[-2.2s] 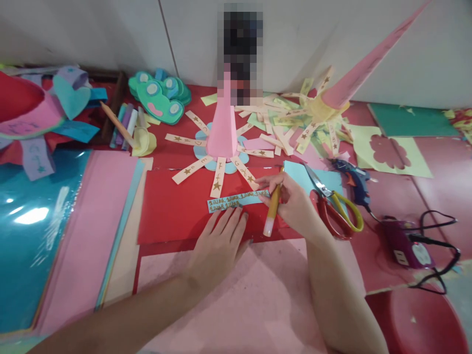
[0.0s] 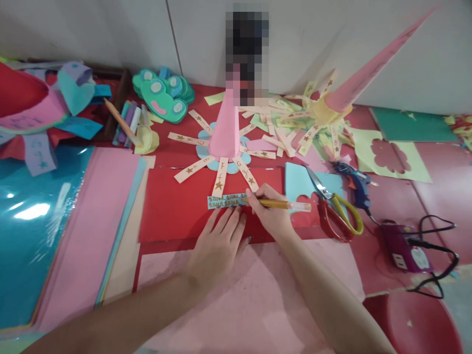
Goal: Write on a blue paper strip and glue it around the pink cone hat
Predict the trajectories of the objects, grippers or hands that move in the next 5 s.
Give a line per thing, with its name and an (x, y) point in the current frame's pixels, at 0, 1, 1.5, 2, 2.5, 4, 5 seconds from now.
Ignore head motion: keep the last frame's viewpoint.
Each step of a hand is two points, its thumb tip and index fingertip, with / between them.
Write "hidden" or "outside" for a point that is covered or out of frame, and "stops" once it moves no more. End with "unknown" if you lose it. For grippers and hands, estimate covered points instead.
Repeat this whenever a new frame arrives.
gold glitter pen: (280, 205) (278, 206) (283, 203) (281, 203) (282, 202) (294, 196) (283, 201)
right hand: (248, 192)/(259, 205) (249, 194)/(260, 206) (252, 190)/(261, 205) (252, 191)/(260, 205) (252, 191)/(262, 205) (268, 180)/(273, 197) (252, 189)/(261, 204)

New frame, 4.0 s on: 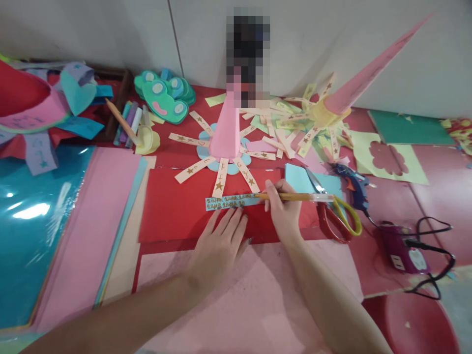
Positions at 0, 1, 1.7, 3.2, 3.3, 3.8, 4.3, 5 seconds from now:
gold glitter pen: (294, 197) (283, 202) (281, 203) (287, 202) (288, 201) (286, 202) (285, 201) (327, 197)
right hand: (268, 181)/(273, 197) (252, 190)/(261, 205) (252, 193)/(261, 206) (257, 189)/(266, 205) (258, 189)/(265, 204) (256, 189)/(265, 205) (257, 191)/(266, 205) (296, 171)/(294, 180)

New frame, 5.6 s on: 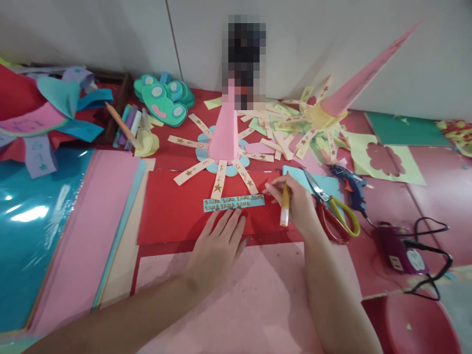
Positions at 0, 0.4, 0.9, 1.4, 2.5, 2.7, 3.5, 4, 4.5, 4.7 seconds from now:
light blue paper strip: (235, 203) (235, 202) (233, 203) (226, 203) stops
gold glitter pen: (285, 204) (283, 201) (277, 201) (268, 206) (273, 202) (303, 204) (279, 204) stops
right hand: (267, 188)/(272, 187) (265, 189)/(272, 189) (261, 192)/(271, 193) (255, 192)/(265, 195) (262, 187)/(264, 185) (280, 182)/(266, 178) (250, 192)/(261, 208) stops

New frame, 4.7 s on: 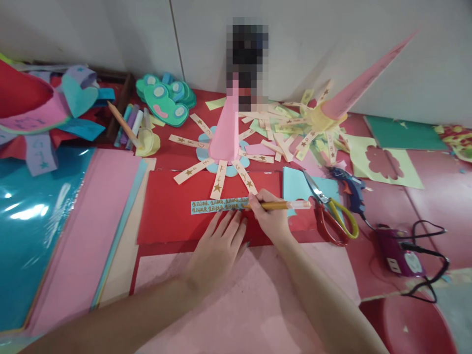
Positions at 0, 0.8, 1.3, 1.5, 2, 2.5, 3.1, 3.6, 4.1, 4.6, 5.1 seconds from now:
gold glitter pen: (279, 206) (280, 205) (279, 205) (279, 205) (297, 200) (292, 202) (290, 208) (283, 207) (277, 206) stops
right hand: (249, 194)/(260, 211) (252, 193)/(261, 209) (254, 194)/(264, 210) (253, 193)/(262, 209) (272, 183)/(272, 200) (266, 185)/(266, 201) (261, 190)/(262, 204) (253, 191)/(259, 205) (250, 195)/(260, 210) stops

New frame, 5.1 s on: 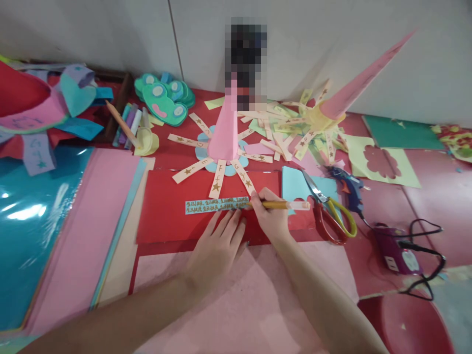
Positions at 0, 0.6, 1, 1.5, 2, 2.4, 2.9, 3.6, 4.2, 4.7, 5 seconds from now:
light blue paper strip: (218, 205) (218, 204) (218, 204) (218, 205) (217, 204) (217, 205) (215, 206) (215, 206) (220, 201) (239, 199) (240, 192)
gold glitter pen: (279, 205) (280, 204) (282, 203) (282, 204) (294, 200) (284, 208) (283, 209) (287, 209) (285, 208) (286, 204) (292, 199)
right hand: (252, 193)/(262, 209) (255, 190)/(263, 206) (256, 192)/(265, 207) (255, 192)/(265, 208) (268, 184)/(273, 203) (268, 185)/(260, 184) (263, 188)/(257, 187) (265, 187)/(259, 186) (262, 189)/(258, 186) (264, 187)/(258, 183) (263, 194)/(267, 178)

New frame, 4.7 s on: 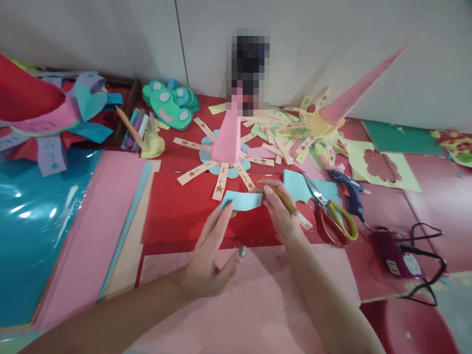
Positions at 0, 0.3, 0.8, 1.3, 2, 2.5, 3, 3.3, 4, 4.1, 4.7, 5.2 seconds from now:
light blue paper strip: (243, 201) (243, 193) (261, 208) (261, 207) (267, 210) (256, 201) stops
gold glitter pen: (288, 206) (293, 201) (303, 198) (303, 198) (304, 199) (292, 202) (291, 203) (292, 203) (296, 199) (292, 203) (279, 206) (265, 210)
left hand: (238, 246)/(230, 204) (234, 237)/(229, 198) (242, 249)/(257, 231) (235, 235)/(244, 226) (223, 216)/(227, 206) (233, 224)/(241, 215) (246, 238)/(248, 218) (246, 238)/(246, 219) stops
right hand: (266, 189)/(261, 186) (265, 196)/(269, 181) (278, 188)/(286, 180) (279, 187)/(287, 180) (277, 190)/(280, 180) (275, 197)/(271, 189) (276, 196)/(272, 188) (277, 197)/(271, 188) (279, 182)/(280, 178) (274, 184)/(273, 181) (261, 189)/(259, 188) (246, 199)/(243, 193)

